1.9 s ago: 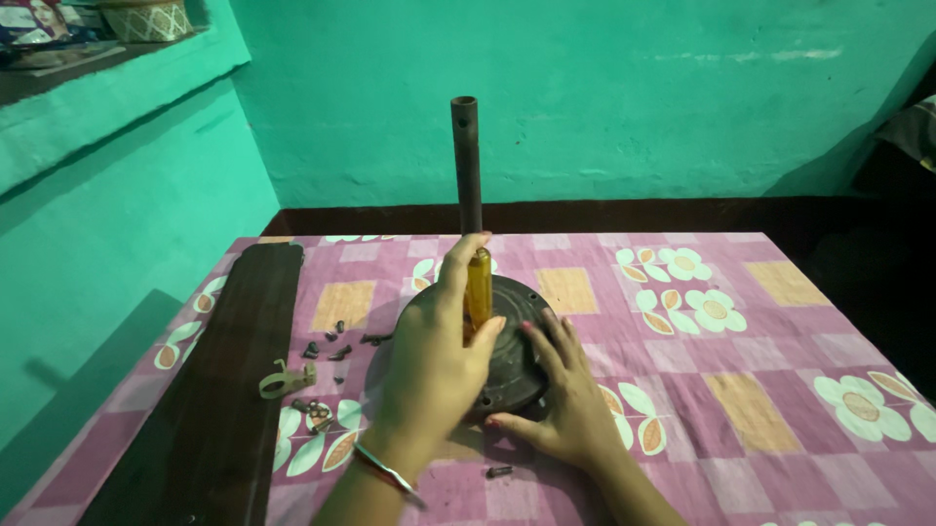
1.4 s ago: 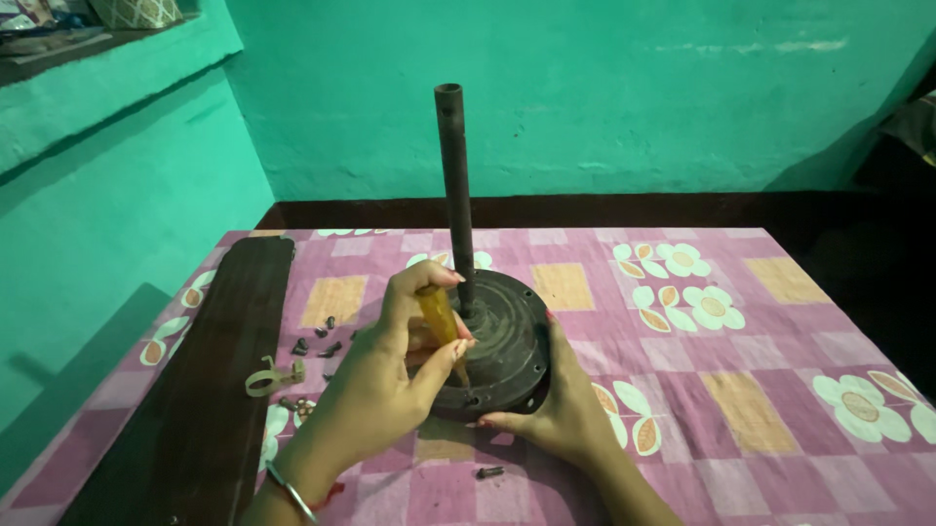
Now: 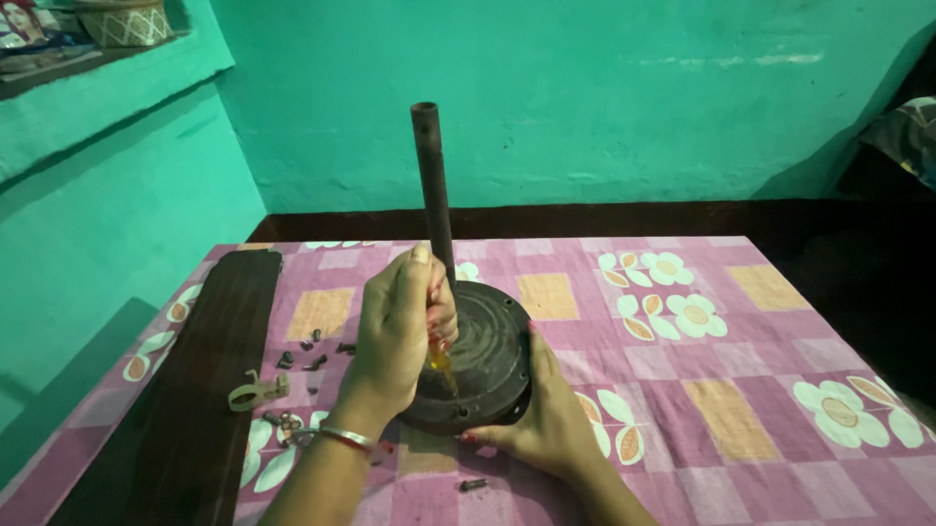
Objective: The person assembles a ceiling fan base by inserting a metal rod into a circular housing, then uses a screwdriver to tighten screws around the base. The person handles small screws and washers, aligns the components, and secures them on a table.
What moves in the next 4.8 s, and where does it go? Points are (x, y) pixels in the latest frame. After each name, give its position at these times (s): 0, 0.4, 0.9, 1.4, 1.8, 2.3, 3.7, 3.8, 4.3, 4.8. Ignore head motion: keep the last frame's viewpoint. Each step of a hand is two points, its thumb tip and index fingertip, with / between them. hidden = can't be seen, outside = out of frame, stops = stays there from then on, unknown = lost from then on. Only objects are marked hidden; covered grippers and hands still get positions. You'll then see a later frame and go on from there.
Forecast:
yellow-handled screwdriver: (440, 358) (444, 358) (355, 459) (367, 493) (346, 433) stops
small dark screw: (472, 484) (472, 484) (472, 484) hidden hidden hidden hidden hidden (494, 368) (499, 369)
small metal washer: hidden hidden hidden hidden hidden hidden hidden hidden (309, 401) (461, 411)
left hand: (421, 247)/(428, 295) (452, 281)/(464, 301) (372, 294)/(377, 314) (357, 396)/(344, 384) (265, 386)/(263, 384) (253, 400)/(236, 381) (281, 404)/(274, 401) (297, 419)/(287, 413) (315, 404)/(307, 399) (458, 411)/(453, 406)
right hand: (468, 439)/(540, 324) (469, 442)/(536, 323) (478, 426)/(527, 319) (455, 488)/(468, 475) (485, 511)/(464, 497) (475, 406)/(467, 393) (511, 371)/(501, 360) (516, 367)/(503, 362) (509, 374)/(494, 369) (514, 374)/(498, 371)

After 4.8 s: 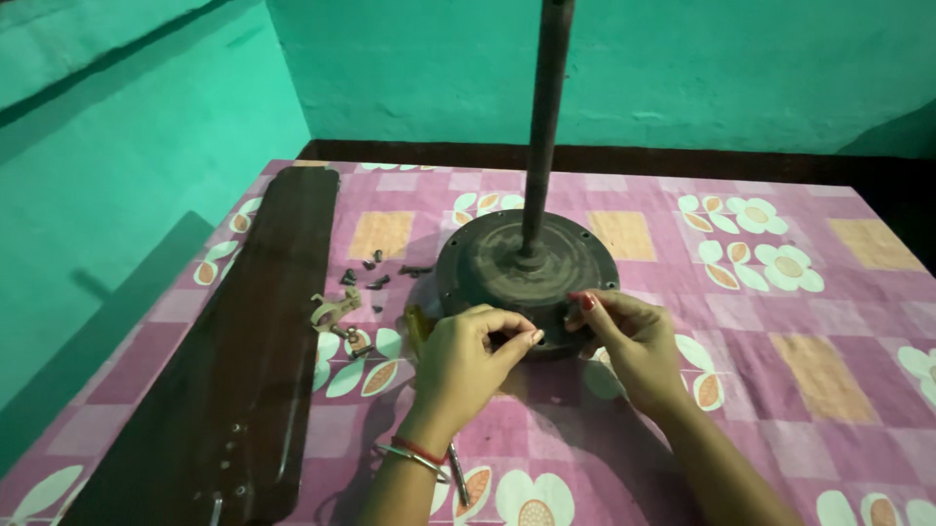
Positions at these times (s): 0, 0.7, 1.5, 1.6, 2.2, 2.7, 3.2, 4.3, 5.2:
yellow-handled screwdriver: (421, 343) (421, 343) (421, 343) (421, 343) (421, 343) (421, 343) (421, 343) (468, 233) (566, 222)
small dark screw: (573, 298) (569, 299) (549, 314) (545, 316) (537, 318) (533, 319) (534, 319) hidden (562, 345)
left hand: (537, 332)/(529, 329) (523, 351)/(542, 331) (512, 339)/(529, 322) (510, 339)/(527, 322) (510, 336)/(525, 317) (511, 334)/(525, 312) (452, 302)/(444, 287) (474, 212)/(431, 135) (572, 227)/(540, 111)
right hand: (590, 304)/(571, 300) (586, 305)/(569, 300) (565, 319)/(554, 310) (562, 325)/(553, 314) (552, 332)/(544, 318) (544, 334)/(542, 316) (568, 329)/(557, 305) (552, 359)/(563, 316) (550, 349)/(552, 331)

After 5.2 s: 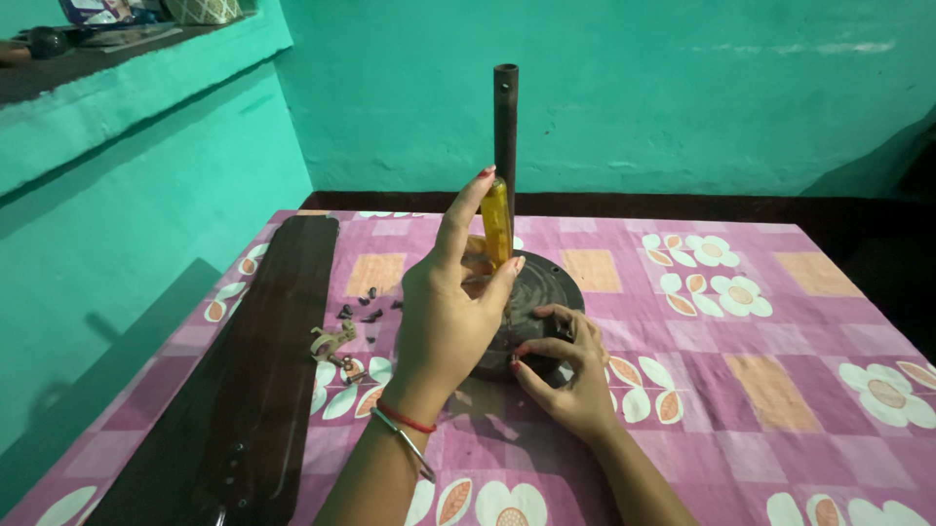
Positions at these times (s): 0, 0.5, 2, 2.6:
yellow-handled screwdriver: (500, 256) (506, 259) (514, 246) (518, 237)
left hand: (518, 261)/(481, 172) (523, 258)/(490, 170) (540, 220)/(530, 156) (552, 219)/(535, 156)

